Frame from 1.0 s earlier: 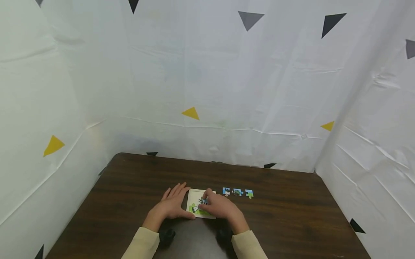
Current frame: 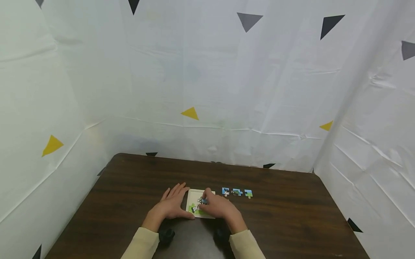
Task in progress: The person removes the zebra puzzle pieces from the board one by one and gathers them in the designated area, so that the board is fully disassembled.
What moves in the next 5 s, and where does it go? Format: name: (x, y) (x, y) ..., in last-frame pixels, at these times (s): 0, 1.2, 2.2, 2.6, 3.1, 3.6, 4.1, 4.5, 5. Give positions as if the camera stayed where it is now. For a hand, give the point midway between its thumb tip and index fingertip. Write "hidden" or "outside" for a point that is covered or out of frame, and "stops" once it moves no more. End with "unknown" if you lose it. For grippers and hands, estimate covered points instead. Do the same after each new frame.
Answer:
black-and-white striped puzzle piece: (200, 202) (200, 202) (200, 202) (205, 206) (216, 208) (237, 208) (239, 209) (238, 207) (239, 205)
right hand: (203, 200) (205, 198) (204, 196) (209, 198) (221, 201) (240, 201) stops

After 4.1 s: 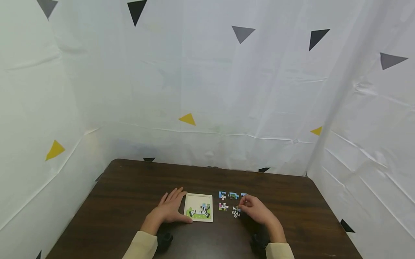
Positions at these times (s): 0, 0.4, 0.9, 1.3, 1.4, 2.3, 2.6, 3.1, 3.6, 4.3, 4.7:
right hand: (240, 203) (239, 207) (238, 205) (238, 204) (238, 204) (209, 203) (205, 202) stops

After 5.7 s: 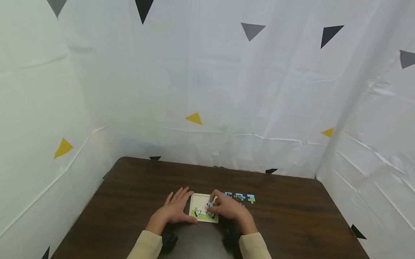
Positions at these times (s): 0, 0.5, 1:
blue-green puzzle piece with zebra rump: (210, 205) (215, 205) (232, 207)
right hand: (210, 203) (216, 202) (231, 204)

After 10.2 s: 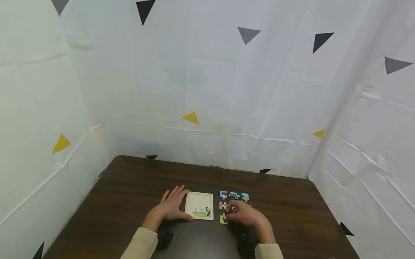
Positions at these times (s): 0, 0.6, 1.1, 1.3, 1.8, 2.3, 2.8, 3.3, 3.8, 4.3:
right hand: (227, 210) (199, 207) (195, 208) (195, 208) (196, 208) (196, 208) (198, 209) (198, 209) (200, 206) (202, 201)

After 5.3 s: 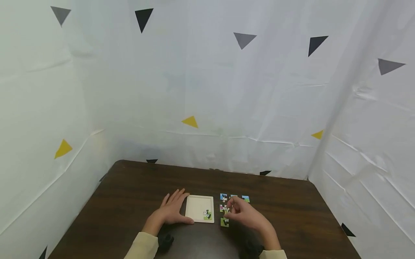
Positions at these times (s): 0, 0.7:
grass edge puzzle piece with zebra legs: (228, 212) (237, 221)
right hand: (227, 208) (237, 217)

